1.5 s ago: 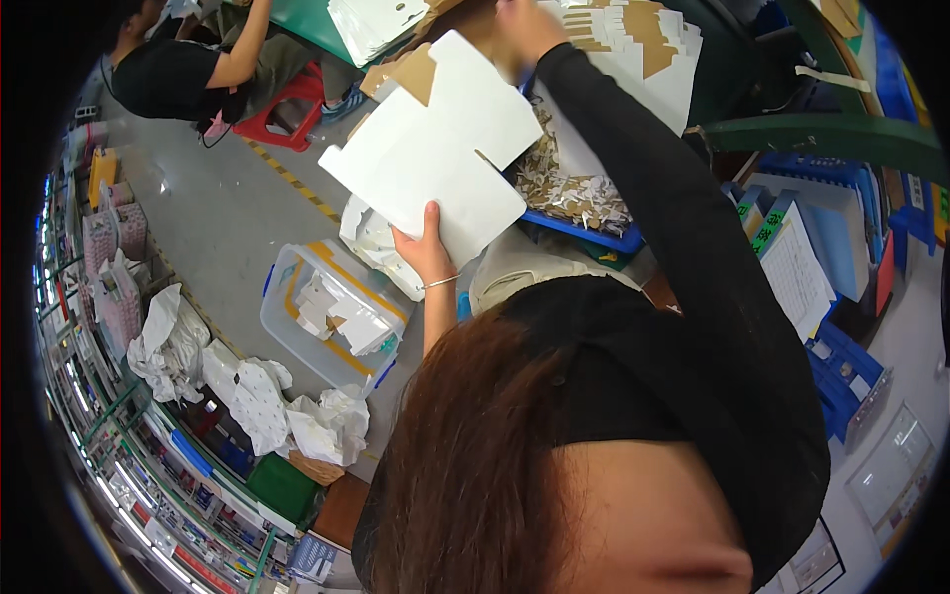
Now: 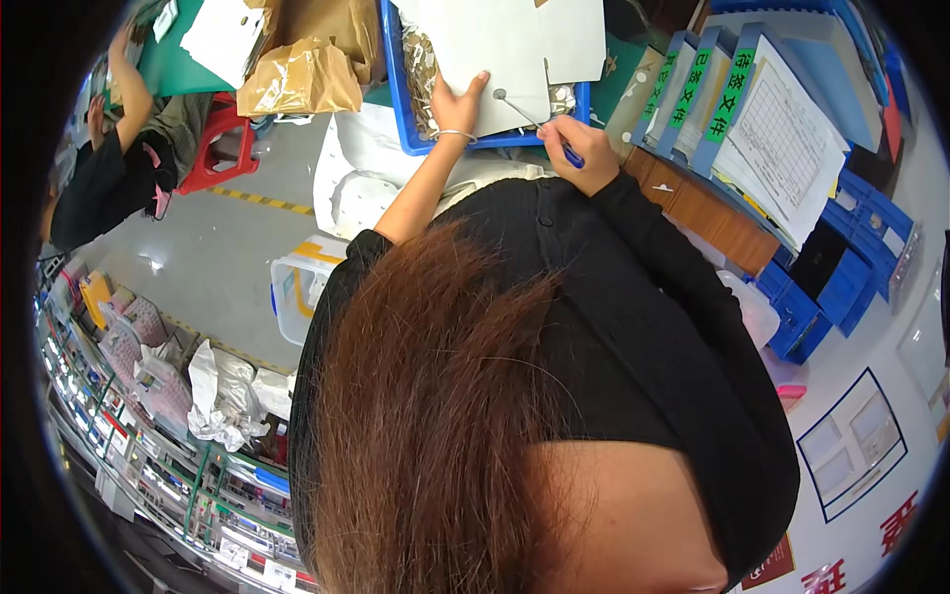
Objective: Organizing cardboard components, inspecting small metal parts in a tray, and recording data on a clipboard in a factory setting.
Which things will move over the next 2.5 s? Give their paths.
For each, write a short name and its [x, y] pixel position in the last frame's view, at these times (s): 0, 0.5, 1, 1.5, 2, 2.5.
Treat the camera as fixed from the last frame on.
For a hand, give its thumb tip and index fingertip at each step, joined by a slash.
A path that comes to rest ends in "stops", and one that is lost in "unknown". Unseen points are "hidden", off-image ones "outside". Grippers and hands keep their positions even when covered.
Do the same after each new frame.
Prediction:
stack of white die-cut cardboard: [508, 42] [509, 45] [509, 41] [492, 32] [622, 60] [437, 4]
blue-handled screwdriver: [549, 135] [562, 155] [547, 143] [771, 204] [652, 155] [569, 134]
left hand: [484, 79]/[460, 74] [487, 78]/[461, 71] [487, 79]/[462, 73] [451, 71]/[446, 70] [519, 95]/[530, 95] [403, 87]/[393, 80]
right hand: [548, 131]/[550, 135] [565, 148]/[572, 157] [541, 137]/[548, 145] [773, 178]/[766, 169] [603, 141]/[602, 121] [566, 143]/[567, 137]

